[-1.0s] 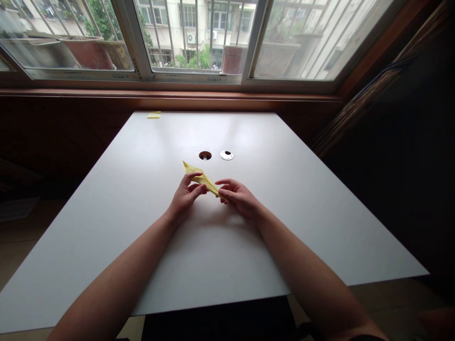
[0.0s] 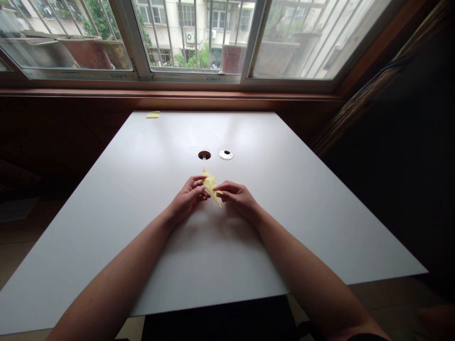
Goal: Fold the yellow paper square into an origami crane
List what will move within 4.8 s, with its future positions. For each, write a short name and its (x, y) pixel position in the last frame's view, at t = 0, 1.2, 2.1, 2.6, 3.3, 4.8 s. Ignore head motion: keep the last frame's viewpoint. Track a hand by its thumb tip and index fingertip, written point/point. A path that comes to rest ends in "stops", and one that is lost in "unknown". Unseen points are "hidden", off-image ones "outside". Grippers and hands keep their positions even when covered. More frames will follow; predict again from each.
yellow folded origami paper: (210, 186) (213, 185) (216, 180) (217, 177) (213, 178) (213, 183)
left hand: (205, 187)/(207, 179) (212, 196)/(211, 189) (211, 196)/(214, 191) (212, 198)/(214, 190) (210, 197)/(206, 177) (213, 193)/(212, 193)
right hand: (218, 194)/(215, 190) (218, 194)/(216, 189) (222, 190)/(216, 188) (221, 189)/(227, 172) (222, 189)/(221, 180) (219, 190)/(219, 177)

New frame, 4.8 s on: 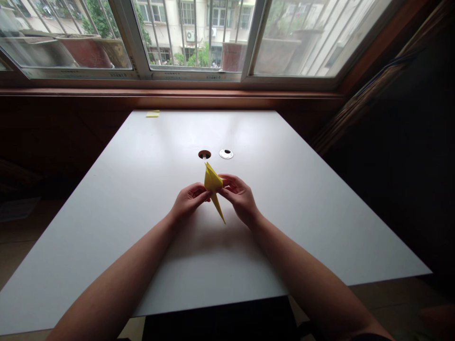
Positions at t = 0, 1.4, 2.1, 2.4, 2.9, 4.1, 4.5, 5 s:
left hand: (212, 194)/(212, 193) (209, 193)/(211, 189) (209, 189)/(206, 188) (209, 190)/(208, 189) (207, 188)/(206, 186) (208, 188)/(204, 187) (207, 188)/(206, 184) (208, 189)/(210, 187)
right hand: (219, 190)/(219, 177) (218, 189)/(215, 187) (216, 191)/(215, 191) (217, 190)/(215, 188) stops

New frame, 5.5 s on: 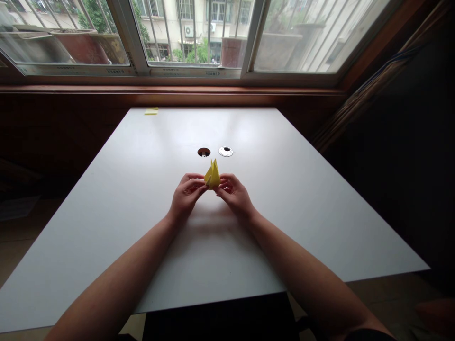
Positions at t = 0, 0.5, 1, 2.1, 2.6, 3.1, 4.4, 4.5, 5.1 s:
yellow folded origami paper: (213, 176) (212, 178) (213, 180) (210, 183) (211, 185) (212, 188) (209, 197) (208, 197) (213, 185)
left hand: (208, 188)/(209, 185) (207, 185)/(201, 176) (207, 187)/(204, 182) (205, 184)/(205, 182) (208, 188)/(207, 186) (209, 190)/(211, 188) (209, 192)/(210, 187) (208, 193)/(210, 188) (211, 191)/(211, 193)
right hand: (215, 188)/(217, 180) (213, 192)/(216, 181) (213, 192)/(213, 187) (210, 195)/(211, 192) (211, 196)/(212, 192) (216, 193)/(216, 191) (220, 195)/(216, 194) (218, 196)/(215, 194) (216, 190)/(214, 188)

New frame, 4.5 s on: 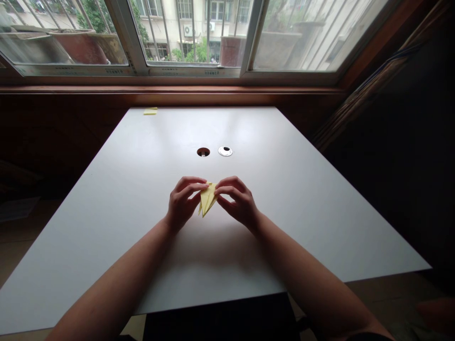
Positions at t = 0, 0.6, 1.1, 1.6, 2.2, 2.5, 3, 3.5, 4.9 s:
yellow folded origami paper: (208, 198) (212, 185) (212, 188) (214, 188) (213, 192) (212, 192) (210, 188) (211, 184) (215, 181)
left hand: (208, 193)/(209, 188) (210, 192)/(211, 193) (211, 192)/(211, 196) (211, 191)/(212, 192) (209, 190)/(207, 184) (209, 190)/(207, 185) (206, 186)/(203, 182) (209, 191)/(204, 177) (210, 193)/(209, 189)
right hand: (218, 197)/(215, 194) (216, 191)/(214, 188) (217, 191)/(216, 187) (216, 190)/(215, 188) (212, 193)/(211, 192) (213, 193)/(212, 191) (213, 194)/(213, 181) (216, 189)/(218, 179) (219, 186)/(221, 175)

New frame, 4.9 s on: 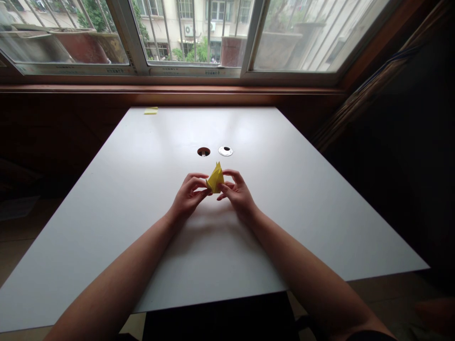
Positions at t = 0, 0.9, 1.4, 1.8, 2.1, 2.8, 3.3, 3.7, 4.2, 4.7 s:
right hand: (220, 186)/(222, 175) (230, 184)/(223, 182) (221, 186)/(218, 182) (222, 185)/(216, 182) (222, 185)/(217, 184) (216, 188)/(213, 188) (217, 188)/(215, 189) (214, 192)/(215, 181) (217, 189)/(222, 179) (215, 191)/(214, 185)

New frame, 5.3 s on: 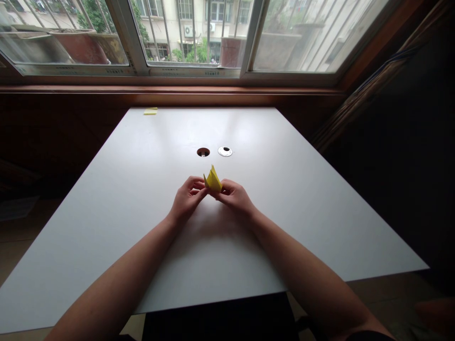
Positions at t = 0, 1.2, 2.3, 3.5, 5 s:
right hand: (211, 193)/(213, 194) (213, 191)/(213, 191) (215, 192)/(215, 178) (220, 188)/(218, 181) (219, 189)/(215, 183)

